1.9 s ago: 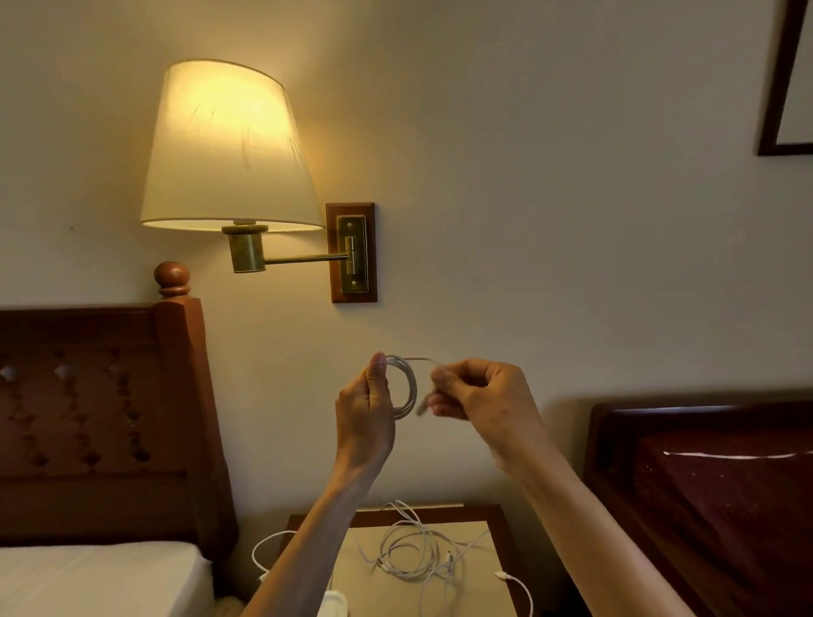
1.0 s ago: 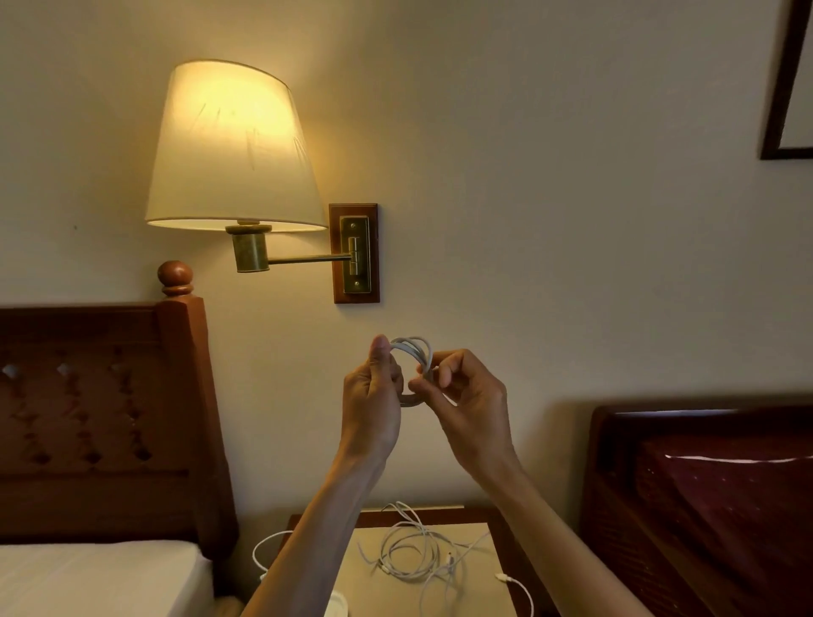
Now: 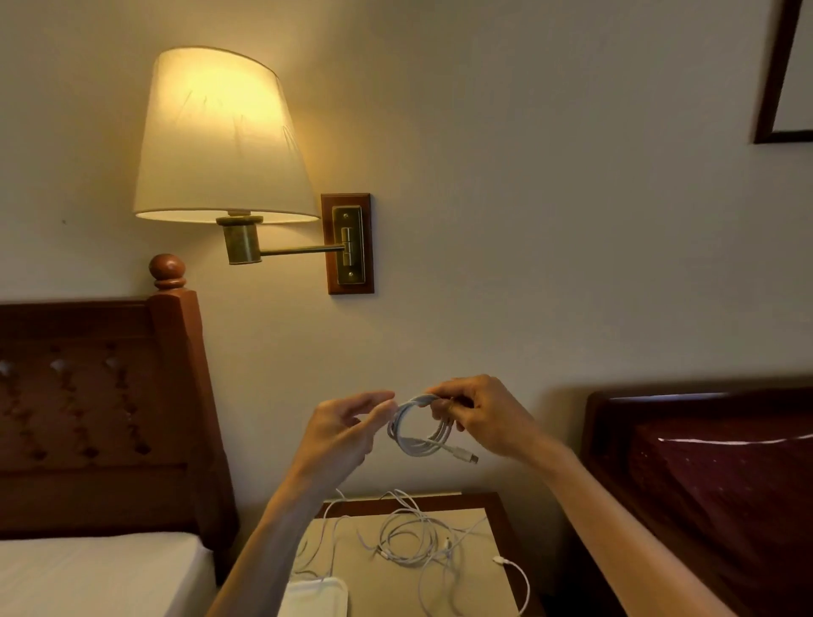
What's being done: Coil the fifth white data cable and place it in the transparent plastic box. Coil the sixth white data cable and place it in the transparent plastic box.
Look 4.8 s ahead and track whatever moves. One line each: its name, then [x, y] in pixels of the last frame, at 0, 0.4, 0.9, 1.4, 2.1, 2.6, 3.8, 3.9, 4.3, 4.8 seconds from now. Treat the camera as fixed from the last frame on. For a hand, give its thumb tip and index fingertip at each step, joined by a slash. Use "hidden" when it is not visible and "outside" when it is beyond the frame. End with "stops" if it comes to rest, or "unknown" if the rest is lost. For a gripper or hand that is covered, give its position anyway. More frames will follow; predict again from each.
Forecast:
white data cable: [420, 426] [388, 448] [390, 551] outside outside outside outside outside outside hidden
white data cable: [324, 519] [324, 519] [324, 519] [324, 519] [324, 519] [324, 519] [386, 450] [402, 444] [391, 391] [412, 357]
left hand: [392, 403]/[397, 393] [377, 444]/[385, 459] [383, 553]/[388, 542] outside outside outside [394, 504]/[398, 488] [393, 463]/[396, 434] [409, 351]/[416, 352] [410, 369]/[420, 383]
right hand: [436, 400]/[418, 398] [444, 445]/[434, 422] [408, 543]/[404, 535] outside outside outside [441, 429]/[432, 447] [433, 418]/[428, 441] [444, 360]/[446, 387] [465, 322]/[459, 329]

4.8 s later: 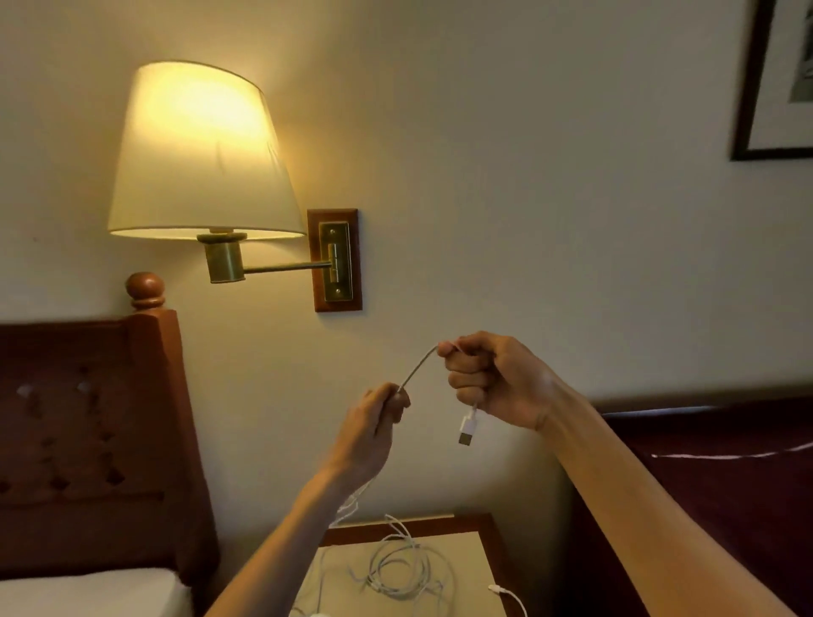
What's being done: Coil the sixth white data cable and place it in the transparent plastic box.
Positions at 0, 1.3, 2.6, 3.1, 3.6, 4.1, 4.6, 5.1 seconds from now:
white data cable: [400, 388] [327, 379] [392, 319] [424, 349] [407, 368] [399, 376] [387, 412] [402, 375]
left hand: [399, 396]/[410, 409] [396, 260]/[390, 280] [375, 325]/[383, 313] [397, 340]/[402, 351] [332, 354]/[345, 354] [352, 370]/[363, 376] [356, 422]/[369, 365] [375, 362]/[377, 377]
right hand: [455, 346]/[449, 355] [417, 342]/[418, 321] [387, 298]/[406, 329] [442, 342]/[448, 375] [477, 376]/[483, 409] [442, 385]/[443, 416] [464, 385]/[471, 413] [463, 394]/[467, 424]

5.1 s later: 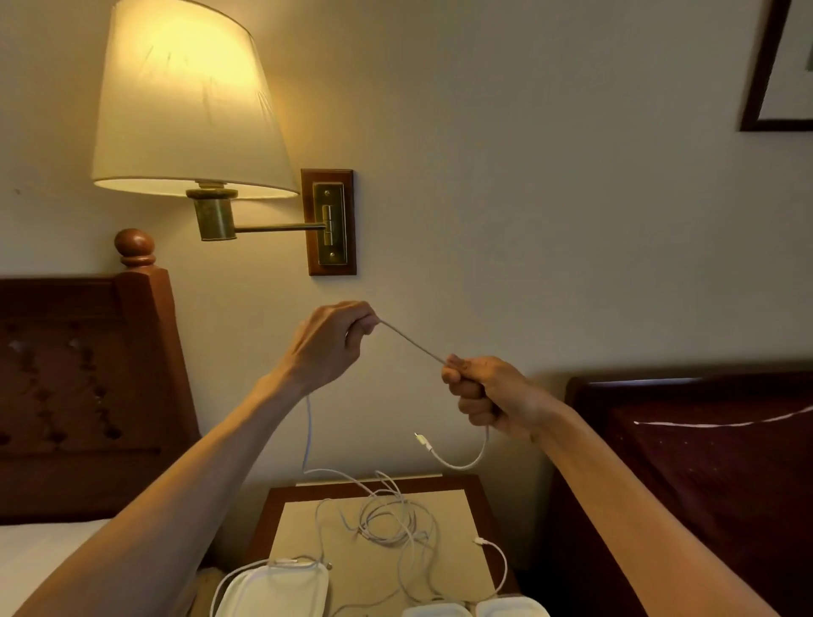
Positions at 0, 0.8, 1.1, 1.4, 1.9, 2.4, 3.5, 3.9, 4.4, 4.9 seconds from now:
white data cable: [394, 331] [394, 356] [426, 405] [440, 400] [462, 402] [443, 349] [454, 339] [466, 355] [478, 302] [464, 349]
left hand: [368, 319]/[370, 333] [349, 382]/[342, 407] [411, 425]/[385, 458] [433, 416]/[403, 443] [457, 376]/[440, 395] [403, 348]/[383, 373] [468, 401]/[421, 431] [453, 334]/[431, 344] [379, 344]/[378, 374] [457, 381]/[427, 413]
right hand: [454, 351]/[456, 380] [498, 318]/[504, 321] [463, 319]/[454, 323] [463, 319]/[439, 339] [433, 354]/[418, 386] [465, 329]/[478, 343] [442, 288]/[432, 311] [441, 296]/[421, 342] [508, 252]/[520, 267] [446, 305]/[435, 337]

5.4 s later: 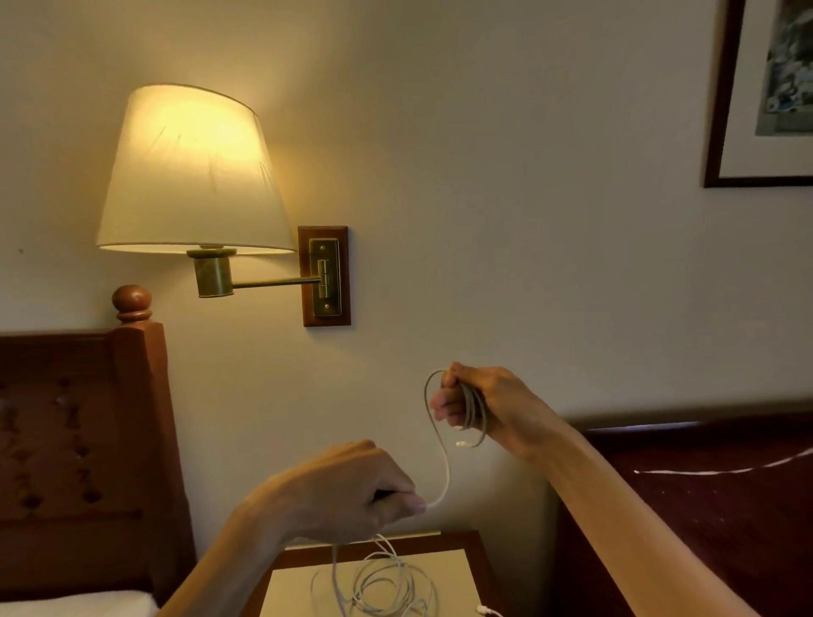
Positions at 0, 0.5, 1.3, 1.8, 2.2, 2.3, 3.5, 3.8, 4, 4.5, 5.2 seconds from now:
white data cable: [460, 407] [422, 421] [451, 417] [431, 423] [457, 384] [458, 376] [409, 438] [438, 415] [430, 419] [428, 463] [406, 447]
left hand: [431, 495]/[384, 518] [402, 374]/[401, 398] [441, 441]/[413, 467] [419, 372]/[407, 388] [345, 416]/[342, 440] [339, 434]/[340, 459] [384, 382]/[381, 406] [331, 414]/[325, 434] [326, 448]/[325, 470] [412, 452]/[406, 458] [371, 411]/[391, 400]
right hand: [449, 363]/[442, 388] [437, 370]/[428, 404] [434, 373]/[427, 404] [437, 378]/[430, 420] [480, 343]/[488, 359] [482, 332]/[488, 349] [422, 390]/[411, 434] [457, 369]/[461, 393] [449, 372]/[446, 396] [400, 417]/[397, 460] [403, 389]/[415, 427]

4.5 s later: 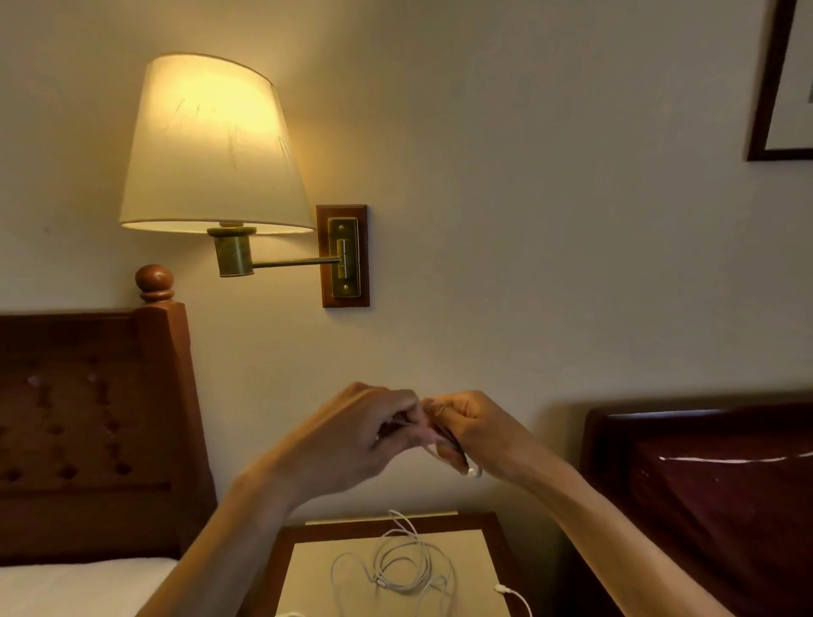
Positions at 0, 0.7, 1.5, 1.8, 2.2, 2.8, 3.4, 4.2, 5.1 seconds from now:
white data cable: [455, 445] [432, 429] [418, 412] [417, 407] [432, 410] [418, 407] [404, 397] [405, 399] [399, 392]
left hand: [440, 433]/[433, 439] [395, 392]/[416, 382] [419, 416]/[421, 408] [420, 398]/[419, 386] [420, 399]/[406, 409] [394, 397]/[413, 393] [378, 370]/[402, 390] [375, 373]/[398, 384] [360, 359]/[384, 396]
right hand: [425, 399]/[422, 442] [428, 370]/[442, 409] [424, 354]/[419, 402] [421, 353]/[420, 401] [427, 356]/[428, 396] [408, 353]/[411, 386] [419, 372]/[415, 381] [432, 380]/[428, 379] [423, 423]/[427, 404]

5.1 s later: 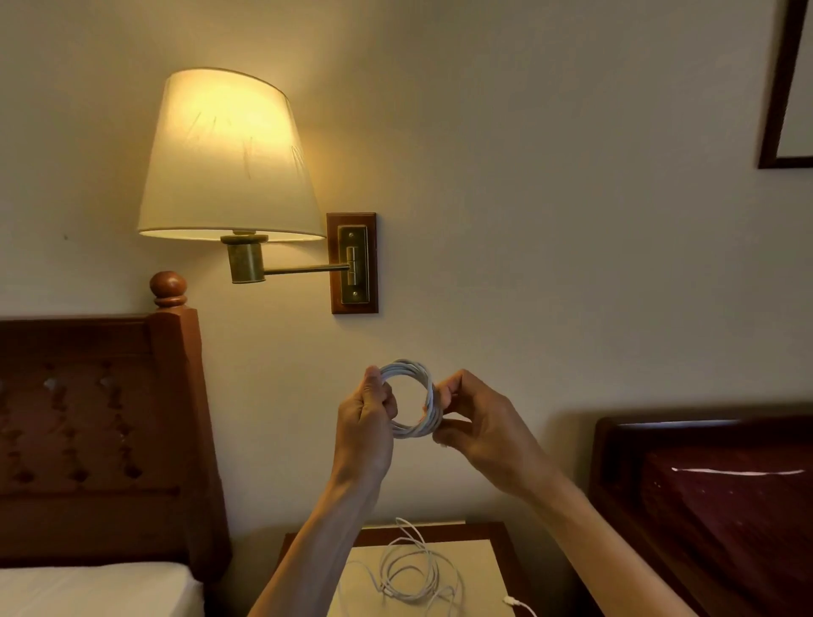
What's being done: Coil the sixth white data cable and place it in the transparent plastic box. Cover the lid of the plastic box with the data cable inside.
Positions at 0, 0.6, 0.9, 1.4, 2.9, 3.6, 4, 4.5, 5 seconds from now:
white data cable: [410, 398] [411, 411] [419, 425] [427, 472] outside outside outside outside hidden
white plastic lid: hidden hidden outside outside outside outside [276, 610] [302, 585] outside
left hand: [372, 365]/[395, 402] [382, 382]/[403, 414] [407, 427]/[404, 438] [398, 478]/[394, 505] outside outside outside outside outside
right hand: [433, 430]/[437, 411] [423, 409]/[419, 398] [433, 420]/[427, 409] [448, 456]/[435, 457] outside outside outside [380, 610]/[379, 616] outside

